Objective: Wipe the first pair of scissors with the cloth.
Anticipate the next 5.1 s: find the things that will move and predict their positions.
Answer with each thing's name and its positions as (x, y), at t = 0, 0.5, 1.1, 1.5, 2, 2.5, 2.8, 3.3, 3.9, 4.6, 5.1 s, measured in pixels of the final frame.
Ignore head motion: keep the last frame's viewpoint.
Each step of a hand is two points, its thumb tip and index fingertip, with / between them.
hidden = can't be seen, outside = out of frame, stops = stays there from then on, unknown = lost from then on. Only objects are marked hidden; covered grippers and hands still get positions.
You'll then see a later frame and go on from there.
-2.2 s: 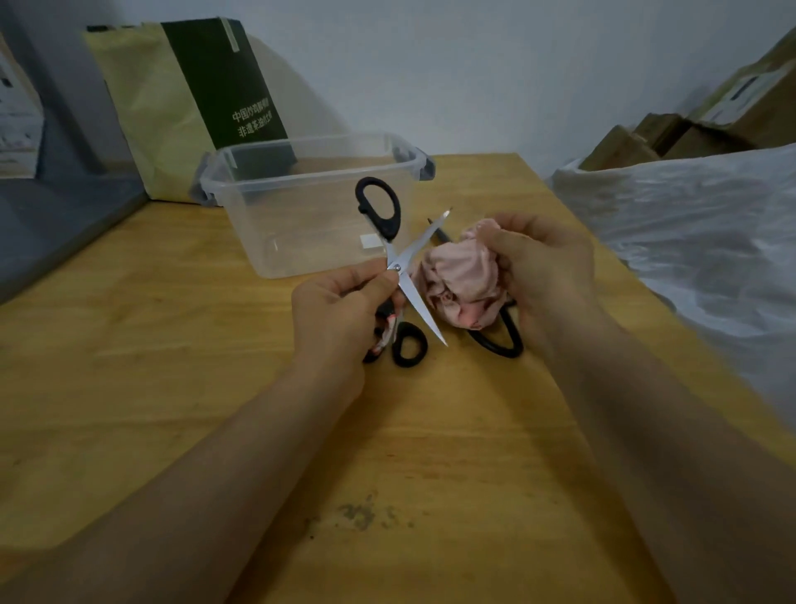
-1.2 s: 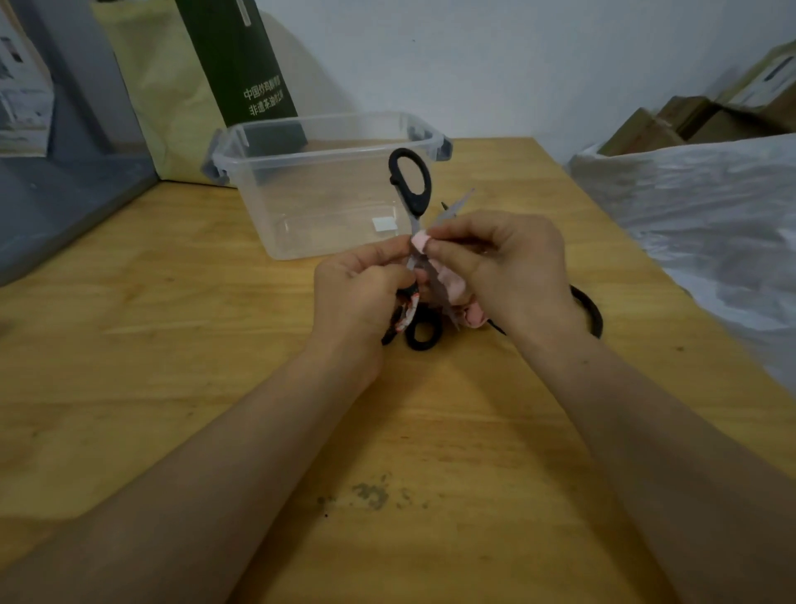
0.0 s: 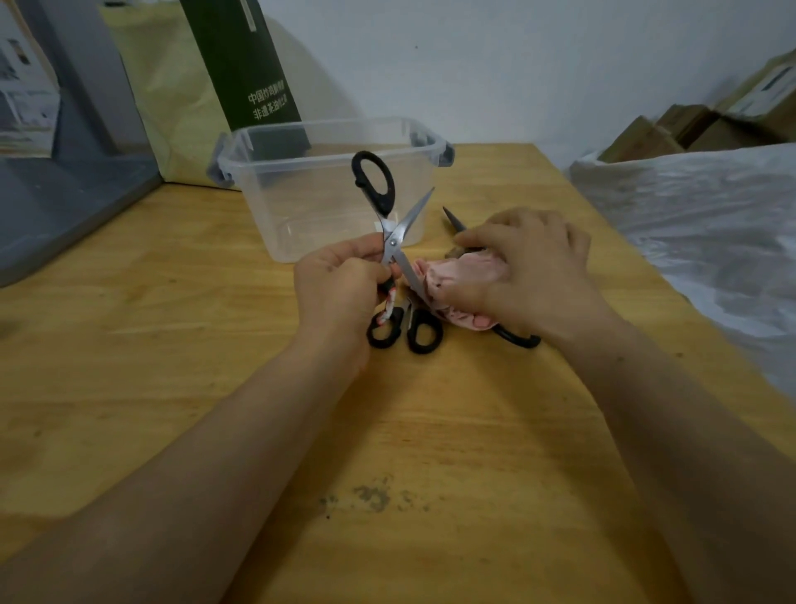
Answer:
black-handled scissors with red and white trim: (393, 243) (411, 240) (410, 249) (416, 244) (419, 242) (425, 239) (426, 243) (403, 242) (417, 245) (423, 247) (424, 247)
pink cloth: (463, 286) (475, 286) (452, 307) (457, 302) (454, 299) (455, 299) (451, 307) (483, 293) (491, 312) (466, 311) (462, 317)
left hand: (387, 278)/(400, 243) (406, 275)/(418, 240) (400, 293)/(426, 252) (408, 288)/(428, 243) (408, 286)/(427, 241) (416, 287)/(432, 240) (417, 292)/(433, 246) (397, 283)/(407, 237) (404, 292)/(419, 248) (423, 300)/(437, 248) (420, 311)/(441, 256)
right hand: (443, 281)/(448, 249) (447, 230)/(464, 230) (417, 269)/(402, 260) (432, 260)/(411, 247) (432, 264)/(406, 257) (433, 252)/(417, 240) (419, 261)/(412, 259) (525, 257)/(502, 209) (449, 261)/(462, 267) (425, 243)/(423, 239) (417, 246)/(418, 251)

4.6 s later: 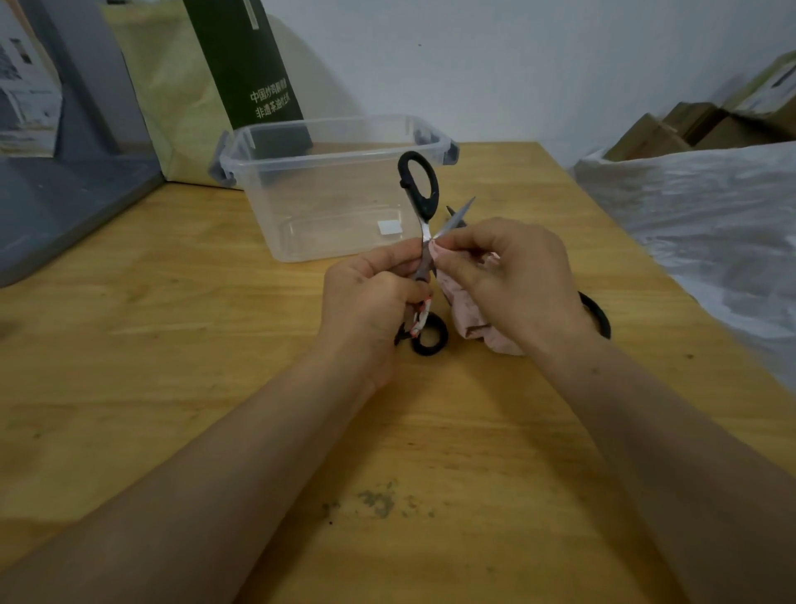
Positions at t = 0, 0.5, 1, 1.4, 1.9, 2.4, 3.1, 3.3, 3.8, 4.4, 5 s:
pink cloth: (471, 311) (467, 318) (460, 327) (465, 322) (479, 315) (492, 318) (489, 307) (489, 309) (489, 320) (484, 324) (475, 326)
left hand: (427, 300)/(442, 248) (424, 311)/(446, 256) (411, 321)/(434, 252) (413, 322)/(438, 251) (418, 322)/(447, 248) (412, 321)/(438, 248) (423, 281)/(435, 246) (432, 270)/(432, 246) (437, 268)/(440, 241) (432, 267)/(434, 243) (422, 256)/(424, 230)
right hand: (430, 243)/(428, 238) (422, 245)/(423, 250) (410, 267)/(408, 268) (421, 254)/(417, 254) (440, 235)/(432, 236) (448, 243)/(445, 242) (459, 222)/(459, 216) (450, 237)/(456, 232) (447, 256)/(443, 253) (433, 266)/(441, 256) (428, 271)/(436, 263)

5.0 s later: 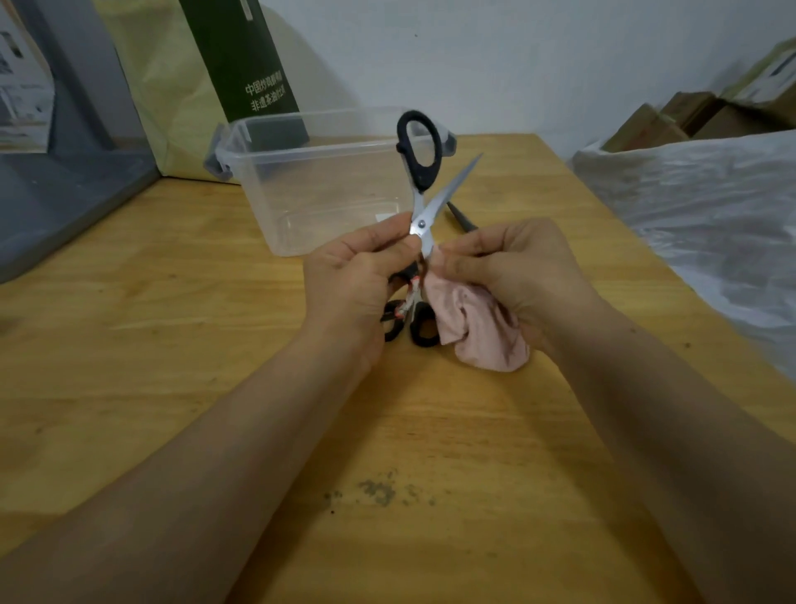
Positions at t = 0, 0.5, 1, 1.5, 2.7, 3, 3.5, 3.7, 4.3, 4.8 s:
black-handled scissors with red and white trim: (422, 224) (427, 227) (401, 218) (402, 217) (432, 218) (401, 225) (407, 190) (398, 185) (409, 209) (428, 238)
pink cloth: (474, 318) (478, 315) (478, 340) (479, 333) (477, 289) (464, 313) (437, 295) (429, 309) (498, 247) (464, 279)
left hand: (421, 248)/(422, 222) (426, 252)/(426, 227) (400, 242)/(401, 222) (403, 242)/(407, 221) (391, 235)/(414, 217) (388, 233)/(392, 190) (388, 217)/(384, 217) (401, 218)/(383, 205) (419, 259)/(398, 222) (425, 269)/(431, 249)
right hand: (427, 262)/(435, 254) (428, 248)/(436, 239) (415, 294)/(426, 280) (422, 280)/(433, 269) (505, 209)/(473, 230) (455, 238)/(445, 256) (456, 219)/(442, 229) (439, 227)/(426, 243) (514, 197)/(519, 169) (437, 245)/(432, 228)

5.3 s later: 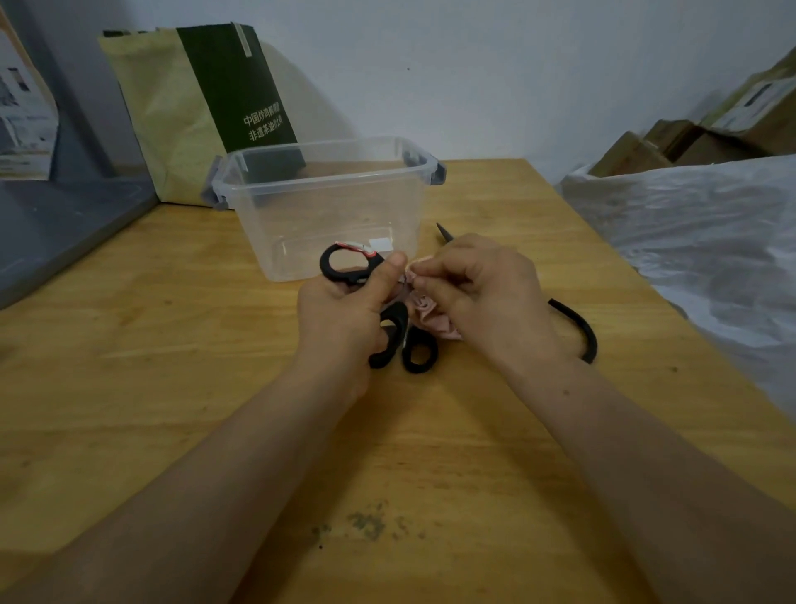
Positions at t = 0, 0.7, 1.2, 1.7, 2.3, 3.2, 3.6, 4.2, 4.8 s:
black-handled scissors with red and white trim: (403, 284) (402, 286) (392, 290) (394, 291) (398, 288) (385, 288) (392, 286) (398, 274) (395, 280)
pink cloth: (433, 314) (430, 320) (422, 321) (424, 325) (427, 320) (412, 332) (425, 330) (447, 326) (432, 330)
left hand: (401, 255)/(403, 270) (370, 235)/(391, 273) (366, 242)/(387, 273) (379, 240)/(394, 274) (381, 239)/(397, 272) (367, 240)/(387, 274) (374, 236)/(397, 272) (357, 232)/(386, 267) (360, 230)/(386, 266)
right hand: (415, 275)/(409, 267) (406, 278)/(402, 278) (405, 281)/(395, 284) (401, 283)/(395, 287) (410, 268)/(402, 264) (388, 298)/(376, 292) (397, 289)/(389, 283) (439, 270)/(425, 270) (417, 283)/(403, 277)

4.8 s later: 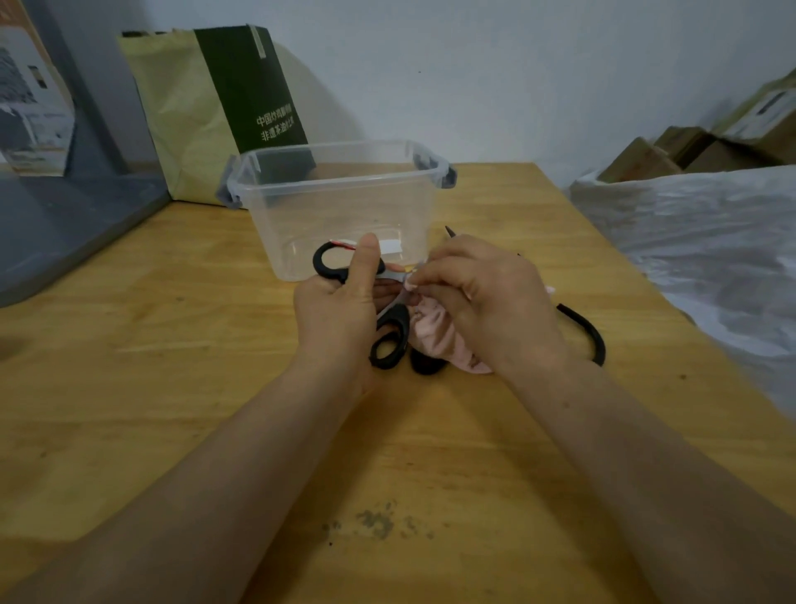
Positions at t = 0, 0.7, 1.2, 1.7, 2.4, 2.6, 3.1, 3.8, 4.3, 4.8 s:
black-handled scissors with red and white trim: (407, 281) (404, 261) (406, 241) (416, 247) (426, 272) (427, 274) (424, 276) (428, 272) (426, 271) (424, 276)
pink cloth: (442, 333) (449, 344) (449, 370) (474, 369) (502, 325) (487, 339) (488, 352) (482, 336) (475, 339) (483, 346)
left hand: (373, 232)/(398, 268) (358, 222)/(387, 254) (351, 213)/(394, 236) (422, 266)/(415, 246) (422, 286)/(430, 272) (424, 288)/(430, 273) (426, 294)/(428, 279) (428, 287)/(430, 275) (427, 286)/(430, 272) (428, 286)/(434, 280)
right hand: (428, 286)/(414, 279) (439, 296)/(418, 286) (401, 318)/(406, 329) (428, 313)/(442, 326) (462, 253)/(458, 229) (438, 274)/(433, 259) (432, 297)/(436, 277) (453, 257)/(460, 249) (442, 262)/(447, 255) (432, 292)/(440, 279)

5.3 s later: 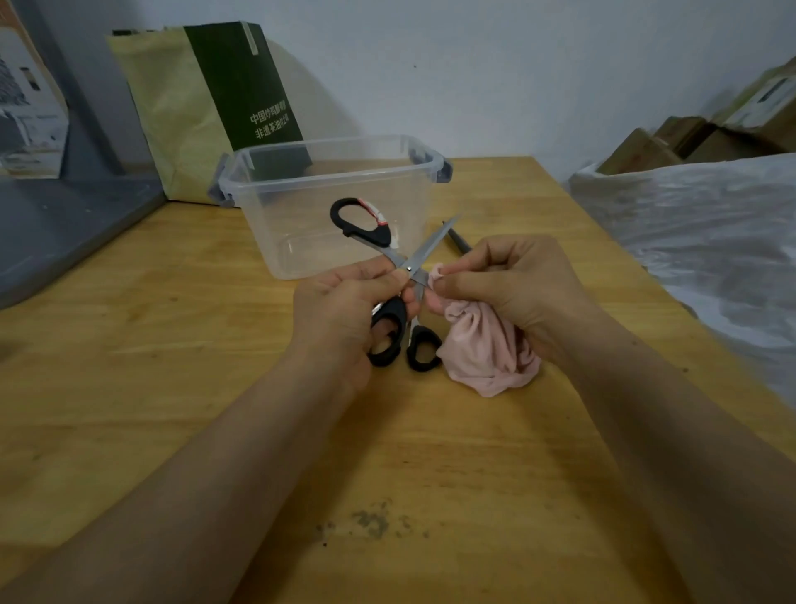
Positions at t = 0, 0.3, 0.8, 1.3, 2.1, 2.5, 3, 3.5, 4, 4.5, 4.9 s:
black-handled scissors with red and white trim: (409, 268) (412, 271) (397, 255) (412, 266) (410, 265) (382, 250) (412, 262) (423, 259) (425, 259) (430, 262) (434, 262)
pink cloth: (485, 344) (481, 345) (488, 344) (482, 344) (481, 346) (499, 346) (500, 300) (478, 314) (476, 314) (477, 314) (476, 306)
left hand: (412, 276)/(409, 269) (415, 282)/(426, 274) (399, 264)/(395, 256) (408, 272)/(408, 263) (410, 274)/(407, 264) (382, 256)/(374, 249) (409, 268)/(412, 260) (423, 269)/(427, 253) (426, 273)/(432, 255) (428, 275)/(432, 258) (433, 274)/(436, 255)
right hand: (429, 287)/(442, 279) (420, 287)/(432, 277) (435, 286)/(446, 274) (426, 286)/(439, 275) (423, 285)/(432, 275) (452, 290)/(463, 281) (503, 214)/(505, 208) (433, 276)/(440, 260) (433, 269)/(452, 251) (438, 264)/(433, 274) (448, 242)/(437, 257)

